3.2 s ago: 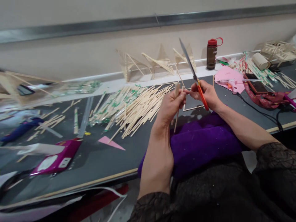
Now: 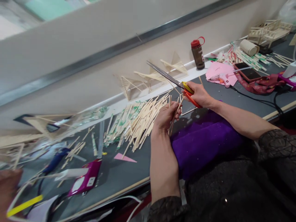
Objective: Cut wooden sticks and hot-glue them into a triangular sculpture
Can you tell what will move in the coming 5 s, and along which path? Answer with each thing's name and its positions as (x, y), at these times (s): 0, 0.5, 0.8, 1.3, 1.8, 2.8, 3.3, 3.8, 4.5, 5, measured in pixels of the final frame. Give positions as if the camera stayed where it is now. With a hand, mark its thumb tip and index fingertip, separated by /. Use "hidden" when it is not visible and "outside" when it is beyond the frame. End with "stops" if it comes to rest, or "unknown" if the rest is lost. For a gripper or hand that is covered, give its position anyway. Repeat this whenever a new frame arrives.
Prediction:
orange-handled scissors: (180, 86) (180, 90) (180, 89) (181, 89) (178, 100) (180, 103) stops
small bunch of wooden sticks: (174, 112) (172, 104) (173, 104) (157, 105) (148, 107) (151, 108) (150, 109) (153, 106) (155, 106) (151, 107)
left hand: (181, 103)/(181, 107) (182, 102)/(181, 102) (182, 103)/(181, 102) (170, 100)/(170, 100) (159, 102)/(161, 101) (164, 104)/(165, 104) (162, 106)/(164, 106) (165, 102)/(164, 104) (165, 103)/(166, 105) (161, 102)/(163, 105)
right hand: (183, 98)/(186, 93) (179, 101)/(185, 97) (179, 102)/(184, 97) (177, 105)/(183, 98) (181, 115)/(184, 105) (181, 116)/(183, 108) (182, 112)/(184, 108) (184, 110)/(185, 106) (180, 115)/(183, 106) (183, 109)/(186, 107)

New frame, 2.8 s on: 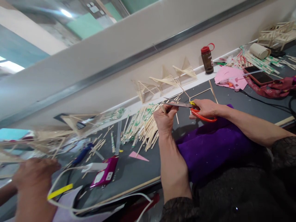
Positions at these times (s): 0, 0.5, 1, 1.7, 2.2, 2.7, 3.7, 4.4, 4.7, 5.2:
small bunch of wooden sticks: (165, 110) (164, 110) (166, 108) (168, 108) (164, 109) (165, 108) (173, 108) (170, 107) (170, 107) (175, 107)
right hand: (191, 118)/(193, 111) (192, 114)/(194, 110) (194, 112)/(195, 109) (190, 117)/(193, 108) (193, 112)/(195, 109) (194, 109)/(197, 108) (192, 114)/(196, 109) (193, 110)/(197, 108) (190, 113)/(197, 109) (190, 114)/(197, 108)

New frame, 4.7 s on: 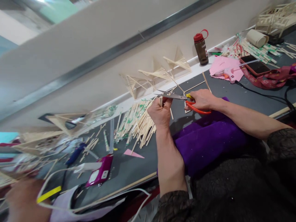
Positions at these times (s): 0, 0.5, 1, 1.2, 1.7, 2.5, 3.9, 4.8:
small bunch of wooden sticks: (161, 102) (167, 101) (168, 101) (167, 101) (169, 101) (167, 101) (167, 101) (173, 102)
left hand: (170, 97)/(170, 101) (173, 98)/(172, 106) (174, 97)/(173, 106) (174, 97)/(172, 105) (172, 97)/(174, 104) (172, 97)/(173, 105) (172, 97)/(173, 105) (176, 97)/(177, 105)

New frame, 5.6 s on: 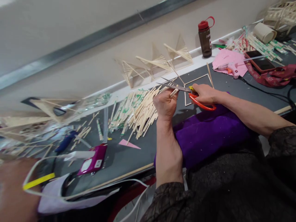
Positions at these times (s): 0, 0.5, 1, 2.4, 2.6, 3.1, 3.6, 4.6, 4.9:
left hand: (176, 89)/(175, 100) (177, 89)/(174, 96) (175, 88)/(172, 97) (176, 87)/(175, 95) (176, 87)/(177, 93) (179, 88)/(179, 91) (179, 87)/(179, 91) (178, 87)/(179, 92) (180, 88)/(180, 94)

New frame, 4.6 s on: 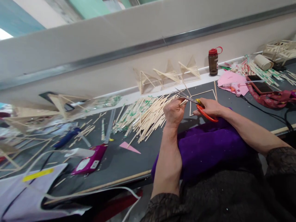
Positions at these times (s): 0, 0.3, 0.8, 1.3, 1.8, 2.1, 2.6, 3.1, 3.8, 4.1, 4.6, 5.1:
left hand: (186, 99)/(186, 103) (188, 100)/(187, 105) (187, 100)/(186, 106) (187, 100)/(185, 104) (187, 100)/(187, 106) (187, 99)/(186, 108) (187, 99)/(185, 105) (187, 99)/(186, 108) (188, 100)/(185, 110) (188, 100)/(185, 110) (188, 100)/(185, 110) (189, 99)/(188, 107)

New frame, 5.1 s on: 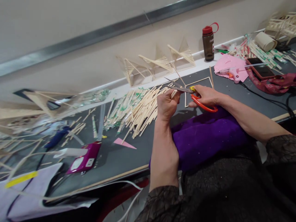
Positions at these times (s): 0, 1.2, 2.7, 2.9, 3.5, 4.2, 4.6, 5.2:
orange-handled scissors: (191, 91) (192, 93) (192, 85) (192, 84) (193, 83) (194, 76) stops
small bunch of wooden sticks: (174, 94) (173, 93) (157, 97) (161, 95) (168, 96) (182, 92) stops
left hand: (182, 88)/(182, 98) (178, 91)/(178, 103) (156, 77)/(168, 83) (163, 77)/(175, 92) (169, 81)/(177, 97) (181, 88)/(178, 99) (182, 90)/(180, 100) (181, 96)/(185, 99)
right hand: (190, 105)/(193, 96) (193, 102)/(194, 100) (186, 96)/(196, 94) (186, 95)/(196, 94) (189, 95)/(195, 95) (189, 92)/(192, 91) (187, 93)/(193, 91) (187, 94)/(193, 91)

